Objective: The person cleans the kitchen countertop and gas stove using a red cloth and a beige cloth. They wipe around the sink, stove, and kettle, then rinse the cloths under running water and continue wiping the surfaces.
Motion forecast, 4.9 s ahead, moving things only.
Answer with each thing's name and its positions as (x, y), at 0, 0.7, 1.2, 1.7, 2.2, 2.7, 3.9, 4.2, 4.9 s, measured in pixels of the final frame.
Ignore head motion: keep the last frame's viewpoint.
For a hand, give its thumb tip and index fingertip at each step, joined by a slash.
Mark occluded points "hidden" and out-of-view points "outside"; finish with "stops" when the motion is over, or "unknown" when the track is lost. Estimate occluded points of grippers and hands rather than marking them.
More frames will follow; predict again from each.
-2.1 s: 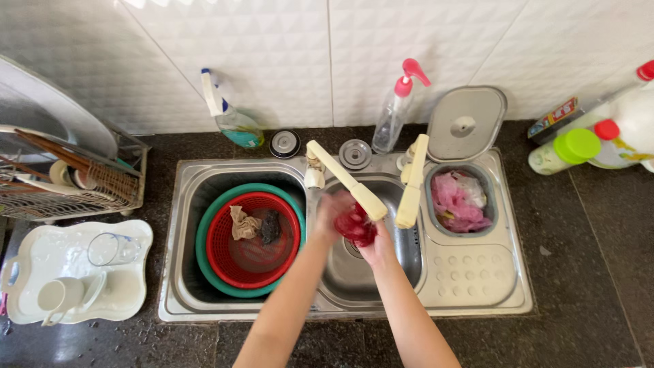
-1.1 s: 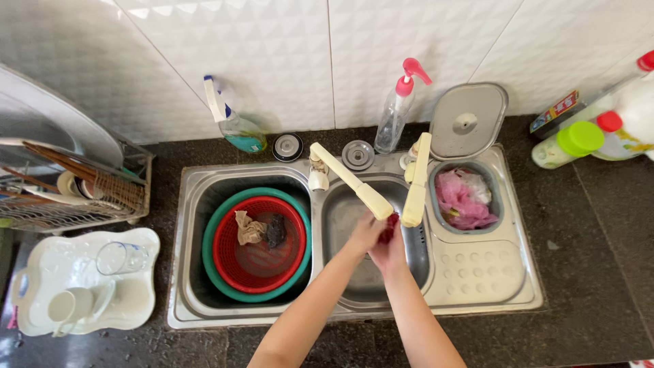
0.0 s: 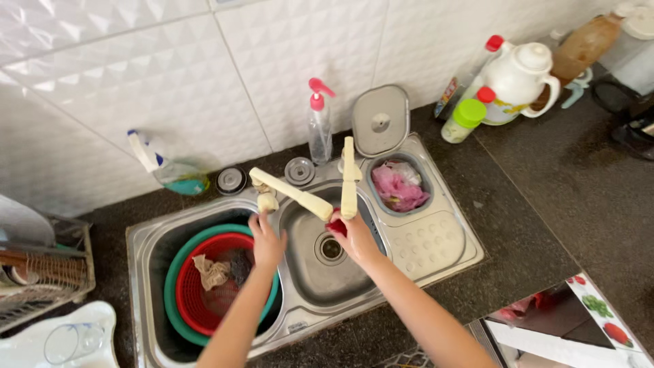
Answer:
red cloth: (336, 227) (327, 301) (589, 327) outside outside outside outside outside outside
left hand: (284, 233)/(263, 210) (340, 252)/(331, 236) (583, 347)/(581, 328) outside outside outside outside outside outside
right hand: (331, 230)/(335, 220) (327, 310)/(328, 294) (633, 343)/(598, 315) outside outside outside outside outside outside

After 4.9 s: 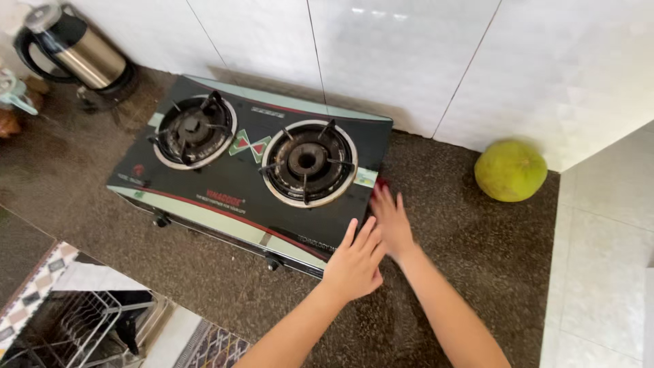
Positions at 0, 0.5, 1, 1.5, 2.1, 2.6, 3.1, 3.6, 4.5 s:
red cloth: (380, 190) (533, 245) (352, 304) (435, 325) outside (207, 254) (363, 295) (289, 279) (168, 229)
left hand: (376, 272)/(380, 243) (371, 278)/(375, 255) (366, 275)/(376, 245) (368, 275)/(373, 253) (325, 287)/(330, 282) (157, 307)/(153, 294) (185, 269)/(184, 257) (127, 245)/(123, 230) (78, 240)/(78, 230)
right hand: (375, 215)/(375, 194) (505, 249)/(536, 241) (352, 325)/(352, 296) (428, 339)/(429, 329) outside (183, 282)/(199, 253) (349, 306)/(363, 290) (267, 285)/(289, 272) (170, 247)/(166, 230)

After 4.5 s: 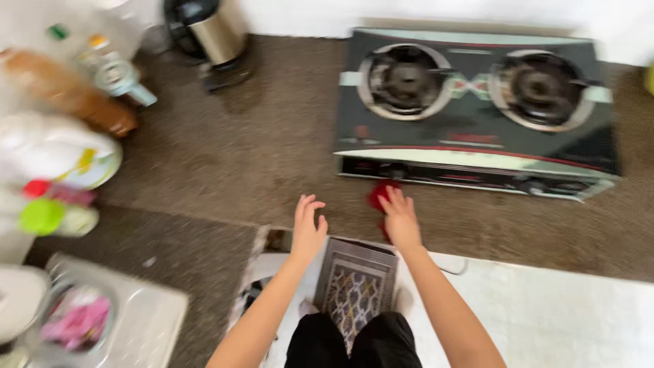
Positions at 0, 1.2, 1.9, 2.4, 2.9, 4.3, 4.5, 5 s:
red cloth: (384, 196) (642, 219) (622, 226) (624, 232) outside (577, 220) (492, 206) (258, 197)
left hand: (321, 218)/(321, 207) (540, 261)/(545, 254) (542, 262)/(546, 255) (543, 264)/(548, 257) (543, 265)/(547, 258) (415, 233)/(414, 224) (374, 238)/(373, 230) (239, 295)/(235, 287)
right hand: (392, 215)/(383, 198) (622, 237)/(628, 217) (606, 244)/(615, 221) (620, 247)/(622, 231) outside (557, 233)/(572, 216) (464, 222)/(487, 208) (241, 233)/(253, 203)

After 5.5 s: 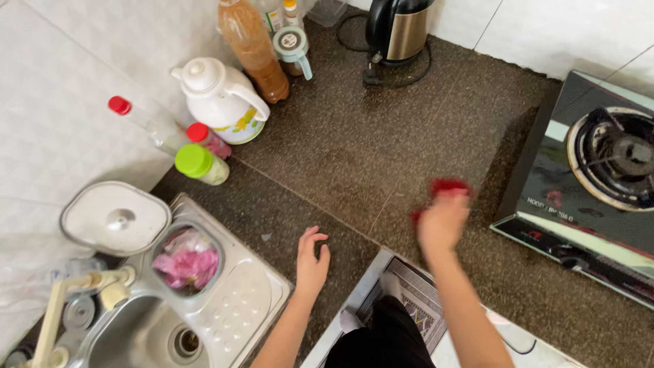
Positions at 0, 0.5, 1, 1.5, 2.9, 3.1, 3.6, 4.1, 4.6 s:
red cloth: (448, 192) (524, 106) (449, 60) (346, 116) (489, 152) (424, 171) (382, 148) (278, 196) (332, 78)
black kettle power cord with plug: (392, 84) (392, 84) (413, 73) (418, 66) (398, 74) stops
left hand: (325, 246)/(324, 238) (370, 139)/(373, 129) (406, 71)/(405, 64) (411, 54)/(413, 48) (395, 118)/(397, 95) (370, 160)/(370, 138) (294, 171)/(286, 158) (302, 149)/(296, 140) (299, 165)/(293, 158)
right hand: (439, 200)/(449, 190) (508, 117)/(525, 102) (444, 77)/(446, 59) (359, 121)/(354, 121) (487, 171)/(485, 151) (415, 184)/(412, 175) (392, 158)/(380, 143) (290, 187)/(285, 183) (332, 87)/(334, 73)

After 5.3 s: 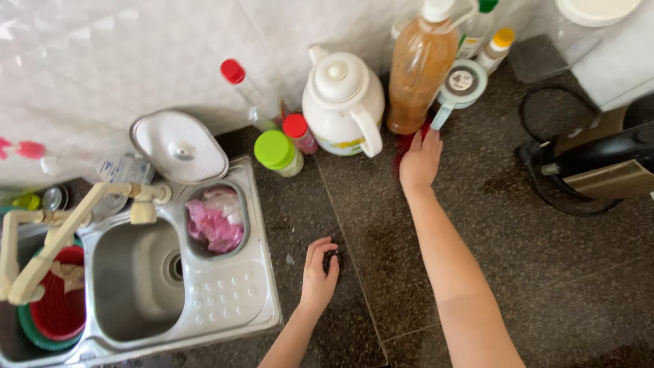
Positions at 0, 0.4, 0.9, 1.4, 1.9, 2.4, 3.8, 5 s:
red cloth: (411, 141) (280, 232) (381, 265) (214, 294) (74, 325) outside (25, 362) (261, 268)
left hand: (335, 256)/(334, 247) (271, 258)/(268, 248) (195, 306)/(190, 297) outside outside outside outside (171, 320)/(166, 308)
right hand: (418, 139)/(430, 127) (291, 233)/(289, 219) (374, 277)/(379, 258) (219, 292)/(211, 280) (69, 318)/(67, 312) outside outside/(25, 367) (271, 284)/(265, 270)

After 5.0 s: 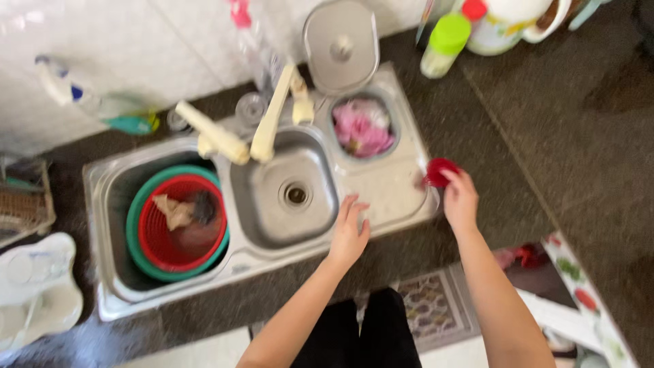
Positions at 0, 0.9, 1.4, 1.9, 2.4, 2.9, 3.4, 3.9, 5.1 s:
red cloth: (439, 173) (358, 191) (408, 195) (257, 230) (277, 190) (262, 178) (328, 182) (332, 207) (228, 197)
left hand: (365, 222)/(365, 207) (358, 190)/(351, 180) (311, 204)/(302, 192) (221, 157)/(200, 152) (232, 173)/(256, 175) (261, 182)/(281, 178) (291, 173)/(295, 171) (281, 177)/(288, 177) (178, 206)/(191, 195)
right hand: (451, 186)/(446, 172) (368, 190)/(357, 189) (413, 208)/(414, 193) (259, 224)/(252, 218) (289, 178)/(281, 176) (265, 170)/(267, 165) (331, 173)/(332, 170) (332, 215)/(328, 210) (231, 209)/(228, 197)

